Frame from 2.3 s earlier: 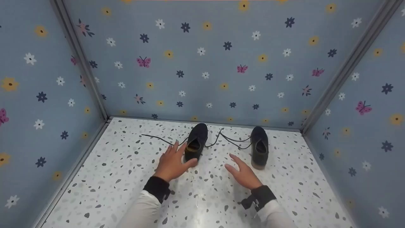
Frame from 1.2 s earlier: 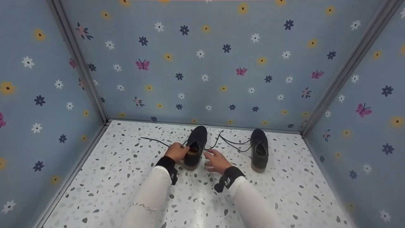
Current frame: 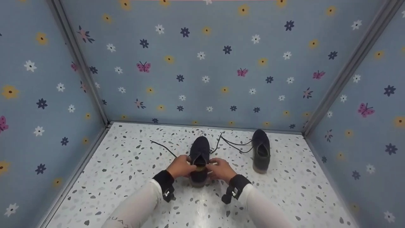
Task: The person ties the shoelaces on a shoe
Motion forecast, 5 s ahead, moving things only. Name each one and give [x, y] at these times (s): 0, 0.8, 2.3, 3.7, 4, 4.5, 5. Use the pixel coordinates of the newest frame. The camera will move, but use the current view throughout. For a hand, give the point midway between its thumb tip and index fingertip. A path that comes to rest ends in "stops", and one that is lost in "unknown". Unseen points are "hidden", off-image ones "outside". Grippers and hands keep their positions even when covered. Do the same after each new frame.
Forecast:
dark navy shoe: [199, 160] [205, 173] [208, 179] stops
black shoelace: [175, 156] [179, 164] [182, 169] [208, 170] stops
left hand: [190, 163] [197, 178] [200, 182] [195, 171] [194, 172] stops
right hand: [203, 160] [209, 174] [214, 181] [215, 167] [214, 169] [215, 168] [217, 168]

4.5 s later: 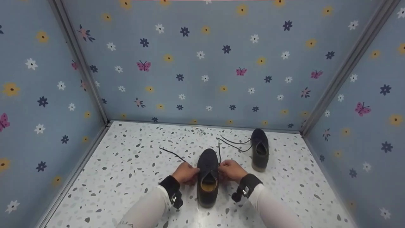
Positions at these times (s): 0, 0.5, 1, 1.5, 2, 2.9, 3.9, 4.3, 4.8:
black shoelace: [208, 168] [208, 167] [208, 167] [209, 167] [210, 166] [218, 165] stops
left hand: [194, 170] [192, 172] [190, 164] [191, 158] [195, 153] [210, 149] [218, 155] [210, 149] [199, 151]
right hand: [214, 166] [216, 166] [218, 159] [223, 156] [228, 150] [231, 146] [234, 144] stops

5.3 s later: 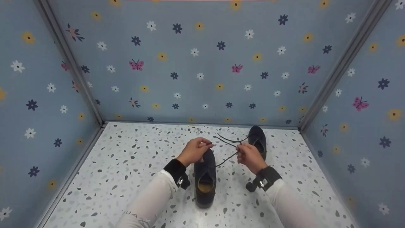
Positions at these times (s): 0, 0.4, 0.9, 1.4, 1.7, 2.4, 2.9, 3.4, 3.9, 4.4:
left hand: [205, 142] [210, 146] [200, 153] [200, 152] [203, 152] [206, 156] [206, 156] stops
right hand: [233, 144] [233, 145] [233, 145] [232, 142] [228, 138] [216, 132] [213, 131] [212, 129] [211, 129] [215, 149]

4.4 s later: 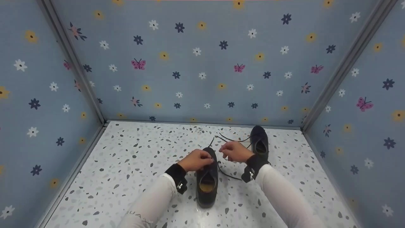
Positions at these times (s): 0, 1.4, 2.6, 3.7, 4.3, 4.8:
black shoelace: [217, 162] [224, 160] [224, 159] [222, 152] [220, 155] [218, 158]
right hand: [217, 149] [236, 160] [237, 159] [228, 155] [225, 156] [219, 162]

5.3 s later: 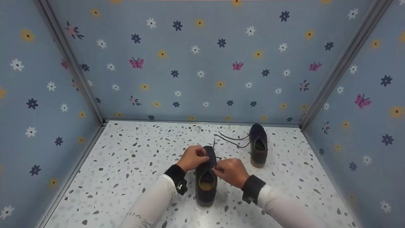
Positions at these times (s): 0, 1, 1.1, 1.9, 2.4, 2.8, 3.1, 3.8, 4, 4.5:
right hand: [212, 167] [211, 167] [215, 168] [227, 157] [218, 153] [213, 151] [210, 152] [213, 155] [213, 151] [219, 137]

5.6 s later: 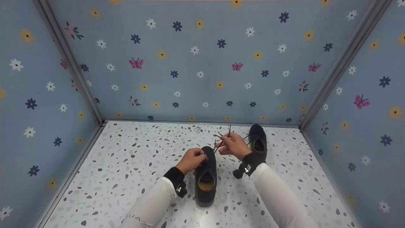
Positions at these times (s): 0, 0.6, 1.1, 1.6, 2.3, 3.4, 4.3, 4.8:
black shoelace: [214, 153] [214, 153] [213, 156] [212, 158] [211, 162] [209, 167] stops
left hand: [201, 154] [200, 152] [199, 146] [200, 142] [196, 142] [189, 149] [187, 154] [188, 155]
right hand: [216, 136] [213, 141] [213, 140] [217, 139] [215, 141] [223, 146] [224, 152] [222, 153]

